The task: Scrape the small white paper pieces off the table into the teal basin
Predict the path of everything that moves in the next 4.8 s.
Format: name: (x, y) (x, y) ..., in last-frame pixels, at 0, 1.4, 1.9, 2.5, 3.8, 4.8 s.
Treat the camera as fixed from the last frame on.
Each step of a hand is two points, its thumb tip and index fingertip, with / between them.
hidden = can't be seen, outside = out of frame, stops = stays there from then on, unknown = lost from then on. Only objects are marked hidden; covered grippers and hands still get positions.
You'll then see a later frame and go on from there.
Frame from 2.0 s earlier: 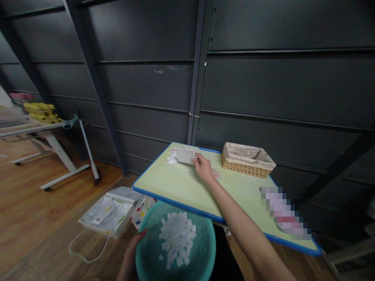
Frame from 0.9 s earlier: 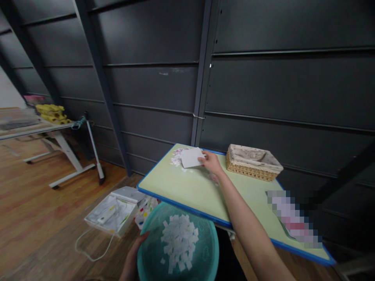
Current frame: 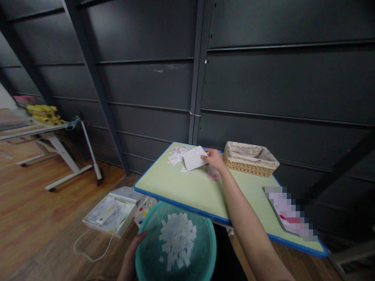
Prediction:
white plastic scraper: (194, 158) (187, 172) (185, 156) (185, 154) (193, 157) (194, 162)
right hand: (202, 158)/(199, 154) (193, 169)/(192, 166) (193, 156)/(192, 152) (191, 156)/(191, 152) (200, 157)/(198, 153) (202, 160)/(199, 158)

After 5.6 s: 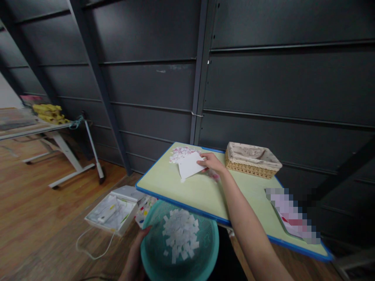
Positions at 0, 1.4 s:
white plastic scraper: (190, 165) (174, 158)
right hand: (197, 163)/(196, 161) (182, 160)/(180, 164)

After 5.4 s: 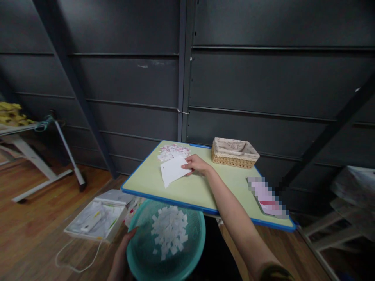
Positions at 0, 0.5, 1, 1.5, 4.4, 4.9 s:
white plastic scraper: (175, 169) (179, 177) (195, 147) (232, 161) (198, 153) (188, 164)
right hand: (181, 169)/(184, 168) (188, 175)/(187, 174) (202, 150)/(202, 152) (241, 164)/(242, 166) (207, 154)/(206, 154) (199, 165)/(201, 168)

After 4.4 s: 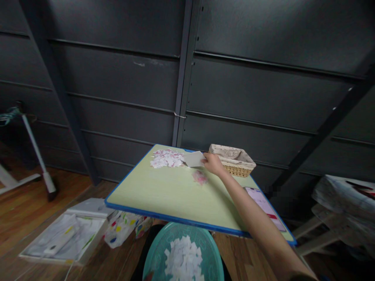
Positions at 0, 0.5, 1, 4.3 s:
white plastic scraper: (194, 159) (185, 172) (177, 197) (167, 160)
teal plastic basin: hidden hidden (165, 256) (176, 263)
right hand: (204, 161)/(202, 161) (197, 173)/(199, 177) (189, 196)/(192, 195) (176, 161)/(175, 165)

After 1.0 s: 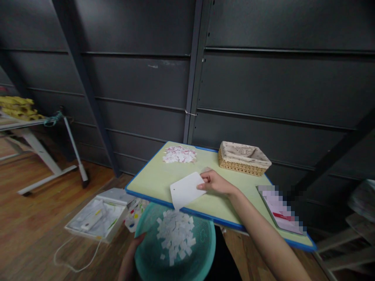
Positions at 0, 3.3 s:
white plastic scraper: (187, 190) (178, 155)
teal plastic basin: (175, 241) (185, 249)
left hand: (148, 234)/(147, 227) (162, 240)/(166, 233)
right hand: (198, 189)/(201, 189) (187, 157)/(185, 160)

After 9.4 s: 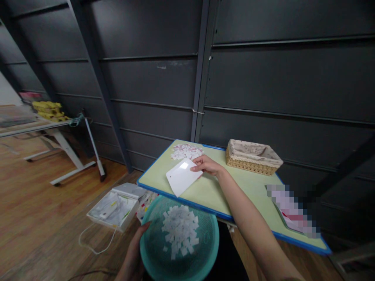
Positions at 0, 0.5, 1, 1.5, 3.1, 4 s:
white plastic scraper: (183, 176) (187, 170) (193, 149) (178, 154) (184, 157) (192, 155)
right hand: (192, 172)/(192, 170) (194, 168)/(198, 168) (198, 152)/(198, 150) (187, 157)/(185, 160) (192, 156)/(192, 161) (200, 155)/(197, 153)

